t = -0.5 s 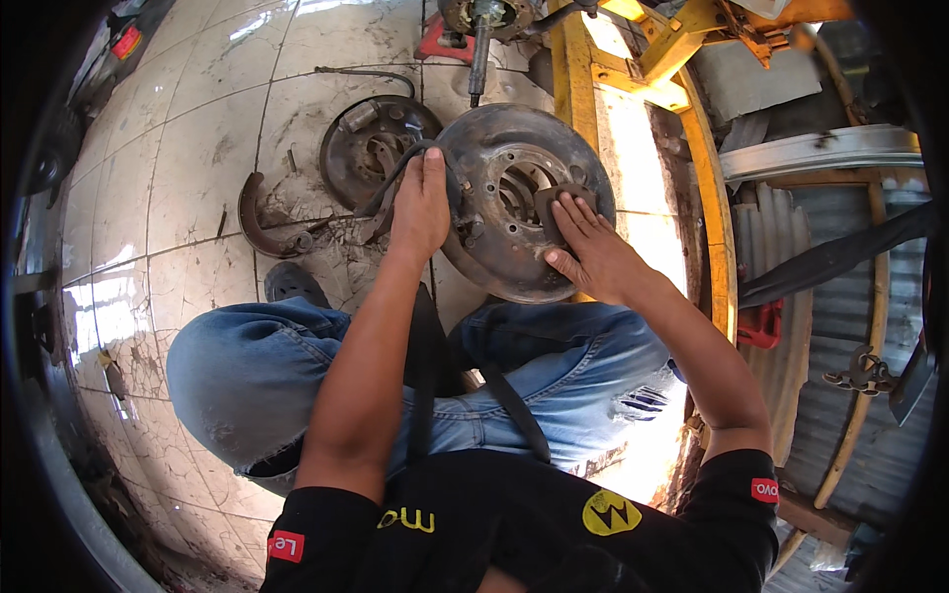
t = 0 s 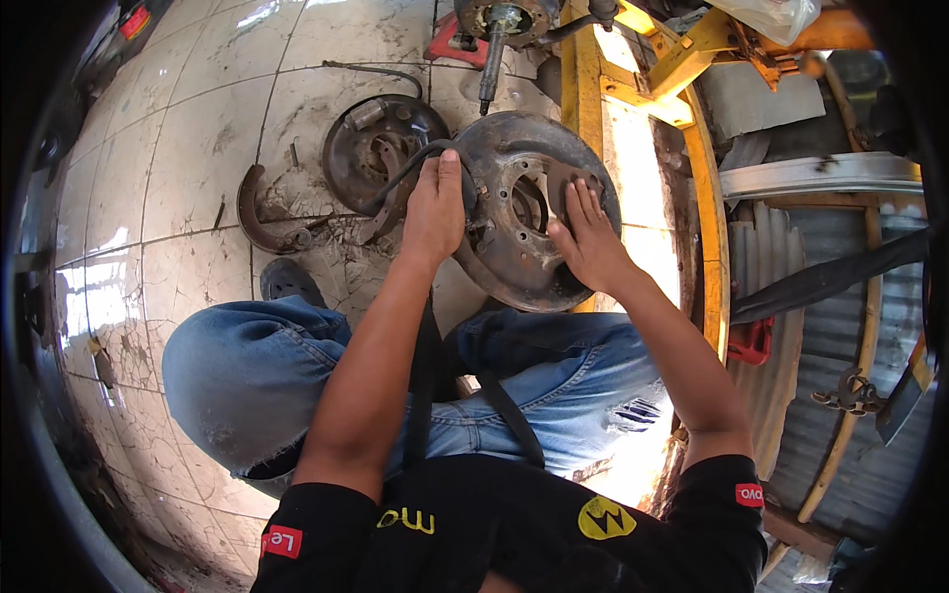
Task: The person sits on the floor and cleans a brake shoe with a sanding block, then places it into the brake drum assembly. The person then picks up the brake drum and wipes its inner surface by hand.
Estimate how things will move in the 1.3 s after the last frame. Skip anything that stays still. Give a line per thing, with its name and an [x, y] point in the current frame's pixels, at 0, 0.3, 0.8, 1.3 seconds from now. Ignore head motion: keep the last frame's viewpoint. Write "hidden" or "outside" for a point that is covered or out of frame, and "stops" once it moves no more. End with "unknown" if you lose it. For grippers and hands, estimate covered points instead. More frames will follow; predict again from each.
brown sandpaper piece: [549, 175] [540, 151] [533, 152] [518, 156]

